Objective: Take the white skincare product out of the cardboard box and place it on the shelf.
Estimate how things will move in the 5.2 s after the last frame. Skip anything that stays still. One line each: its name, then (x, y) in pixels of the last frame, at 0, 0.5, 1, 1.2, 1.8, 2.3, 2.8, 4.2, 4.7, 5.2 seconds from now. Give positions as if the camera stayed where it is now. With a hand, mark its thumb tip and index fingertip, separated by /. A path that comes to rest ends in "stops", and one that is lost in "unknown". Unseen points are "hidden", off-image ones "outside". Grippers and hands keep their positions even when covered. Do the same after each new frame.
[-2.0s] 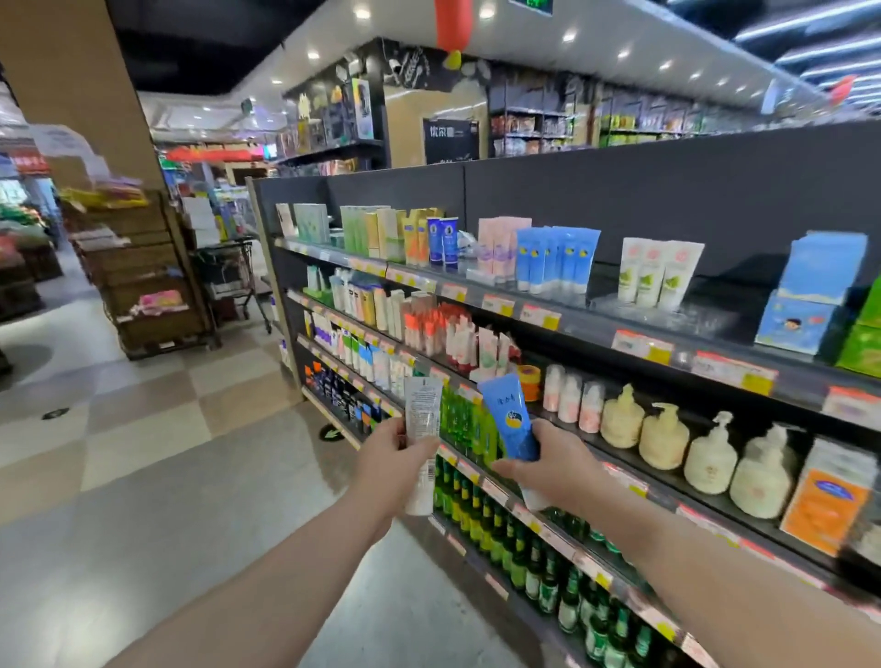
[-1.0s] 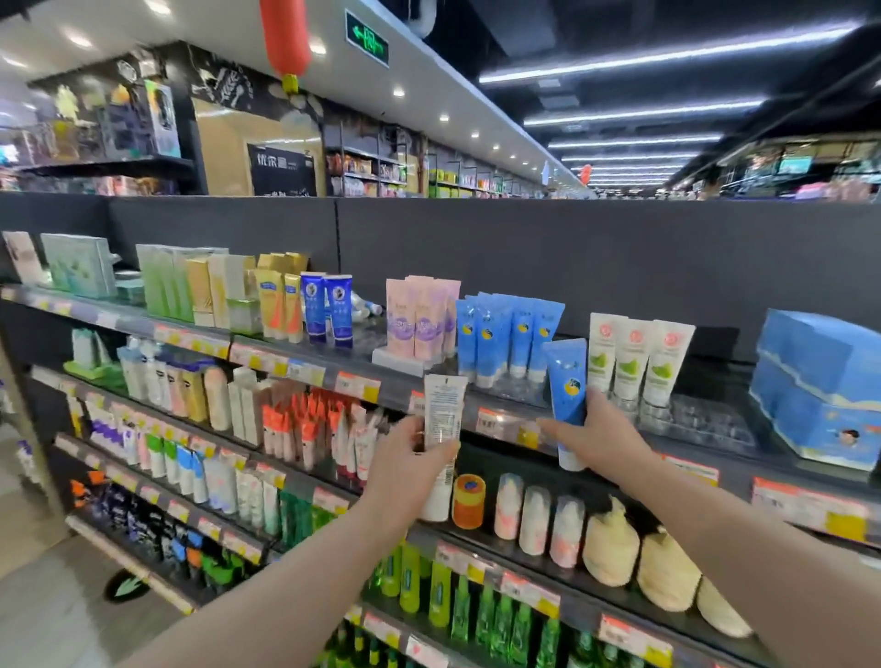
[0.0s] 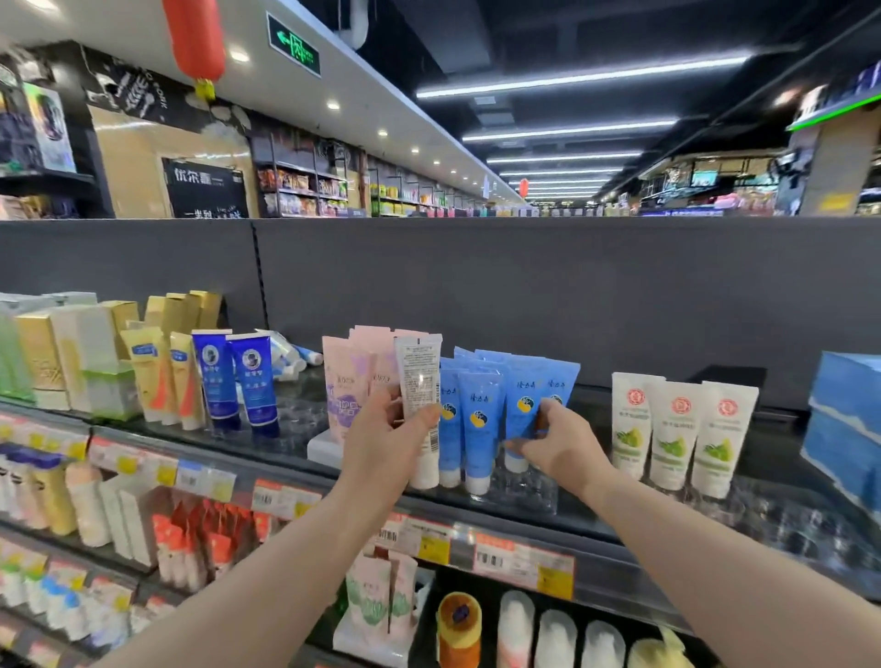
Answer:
blue tube with white back: (420, 406) (411, 409) (420, 410) (421, 408) (470, 411) (570, 393) (557, 420) (542, 428) (543, 427) (549, 427)
left hand: (438, 400)/(433, 378) (432, 400)/(425, 379) (439, 400)/(431, 377) (441, 400)/(431, 378) (493, 406)/(488, 382) (597, 420)/(594, 385) (508, 386)/(493, 342) (506, 396)/(493, 354) stops
right hand: (507, 445)/(511, 421) (495, 450)/(505, 423) (499, 445)/(508, 418) (501, 446)/(510, 419) (544, 410)/(553, 400) (574, 367)/(582, 371) (560, 378)/(570, 380) (564, 379)/(546, 378) (542, 386)/(540, 368) (551, 383)/(556, 369)

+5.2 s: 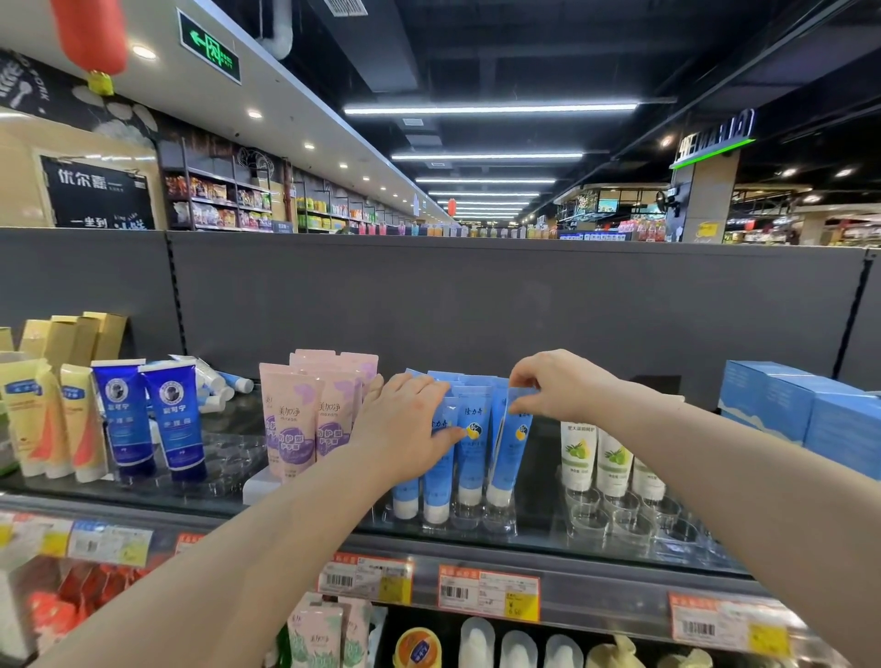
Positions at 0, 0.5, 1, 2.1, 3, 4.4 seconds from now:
blue tube with white back: (509, 448) (503, 447) (503, 446) (478, 458) hidden hidden
left hand: (466, 421)/(447, 375) (465, 419)/(446, 369) (462, 422)/(450, 375) (588, 597)/(583, 478) unknown
right hand: (506, 402)/(508, 387) (504, 402)/(507, 387) (508, 398)/(507, 386) (662, 593)/(662, 491) unknown

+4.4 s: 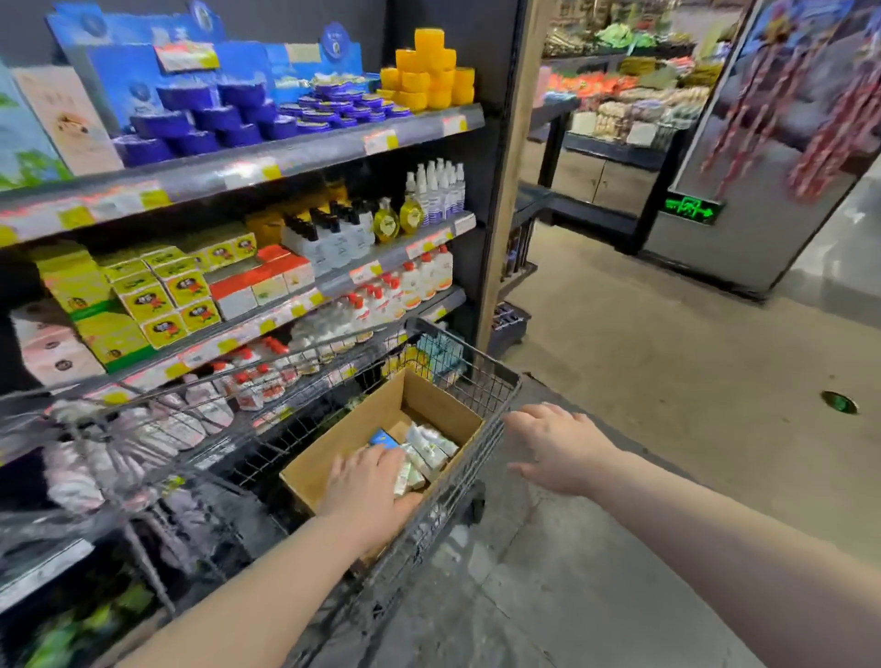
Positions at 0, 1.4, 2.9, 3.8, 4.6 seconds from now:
blue tube with white cap: (385, 443) (385, 443) (349, 436) (241, 384) hidden
blue tube with white back: hidden (417, 434) (408, 408) (273, 344) hidden
left hand: (423, 485)/(403, 441) (390, 441)/(370, 443) (355, 438)/(351, 445) (245, 385)/(245, 389) unknown
right hand: (503, 462)/(499, 413) (432, 428)/(430, 423) (400, 406)/(403, 406) (272, 334)/(263, 336) unknown

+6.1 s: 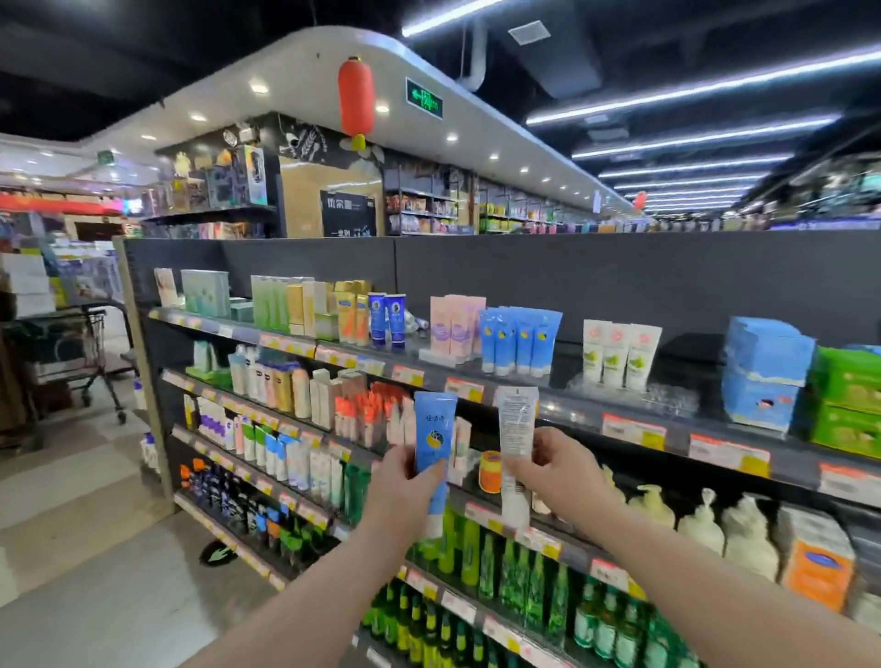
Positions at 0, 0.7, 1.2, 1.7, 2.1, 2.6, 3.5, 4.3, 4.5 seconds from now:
blue tube with white cap: (434, 457) (477, 379) (493, 326) (498, 325) (496, 325) (497, 327) (519, 318) (517, 344) (516, 344)
blue tube with white back: (516, 453) (553, 378) (548, 328) (533, 335) (527, 341) stops
left hand: (443, 458)/(441, 452) (481, 379)/(481, 371) (498, 325)/(498, 319) (502, 322)/(500, 315) (501, 322)/(499, 315) (501, 326)/(502, 318) (503, 311)/(500, 298) (501, 325)/(506, 306) (501, 324)/(505, 305)
right hand: (503, 450)/(513, 448) (552, 383)/(559, 374) (543, 335)/(550, 330) (529, 340)/(536, 333) (525, 347)/(533, 339) (529, 330)/(541, 325) (518, 295)/(516, 290) (515, 322)/(513, 318) (515, 322)/(515, 316)

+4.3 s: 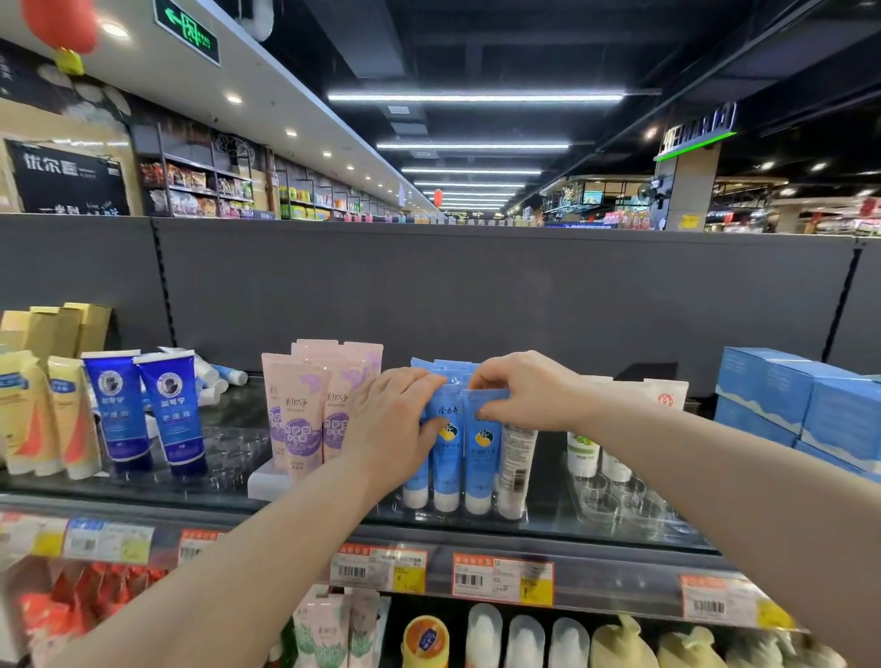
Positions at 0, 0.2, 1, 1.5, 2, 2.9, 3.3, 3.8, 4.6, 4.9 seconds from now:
left hand: (441, 411)/(441, 367) (442, 410)/(440, 366) (475, 404)/(482, 370) (474, 408)/(478, 362) (475, 411)/(477, 365) (661, 635)/(641, 504) outside unknown
right hand: (475, 406)/(466, 395) (476, 407)/(469, 391) (531, 398)/(520, 403) (516, 392)/(516, 392) (519, 398)/(513, 389) (716, 638)/(720, 525) outside unknown

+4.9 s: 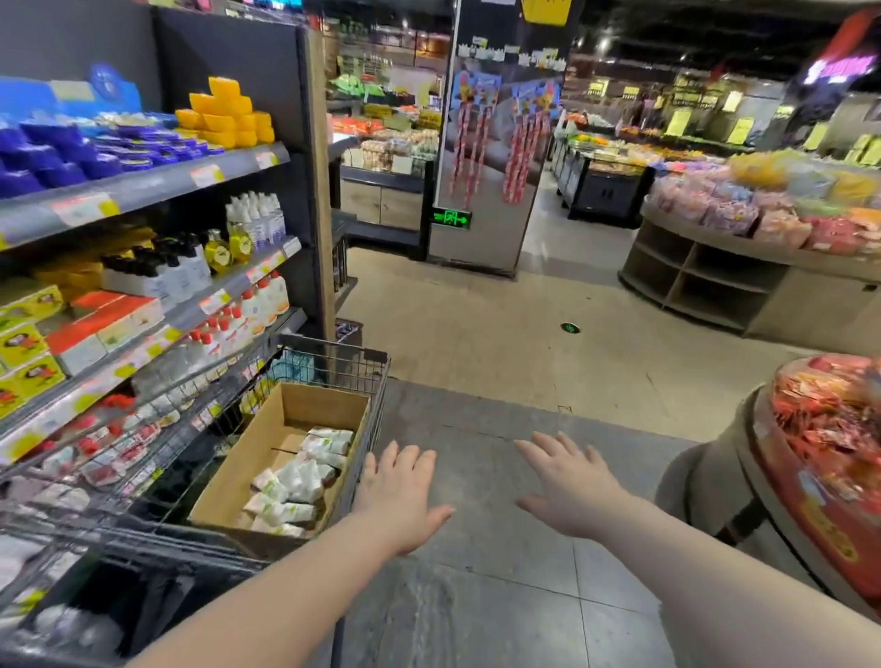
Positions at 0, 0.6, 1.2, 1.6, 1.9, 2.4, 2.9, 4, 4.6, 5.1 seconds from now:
white tube with red logo and green leaf: hidden (267, 507) (267, 507) (267, 507) (267, 507) (261, 503) (260, 515) (253, 435) (197, 442) outside
white tube with red logo and green leaf: hidden (334, 434) (334, 434) (334, 434) (334, 434) (327, 435) (325, 442) (281, 385) (215, 355) (154, 651)
left hand: (454, 496)/(431, 437) (401, 409)/(369, 389) (304, 416)/(273, 420) (303, 443)/(277, 454) (315, 457)/(290, 471) (284, 471)/(262, 486) (277, 482)/(263, 496) (265, 418)/(247, 423) (228, 414)/(210, 410) outside
right hand: (510, 489)/(513, 431) (432, 376)/(419, 351) (346, 372)/(336, 362) (337, 398)/(329, 396) (334, 416)/(328, 416) (331, 435)/(322, 427) (322, 439)/(317, 432) (277, 388)/(278, 383) (209, 361)/(187, 356) outside

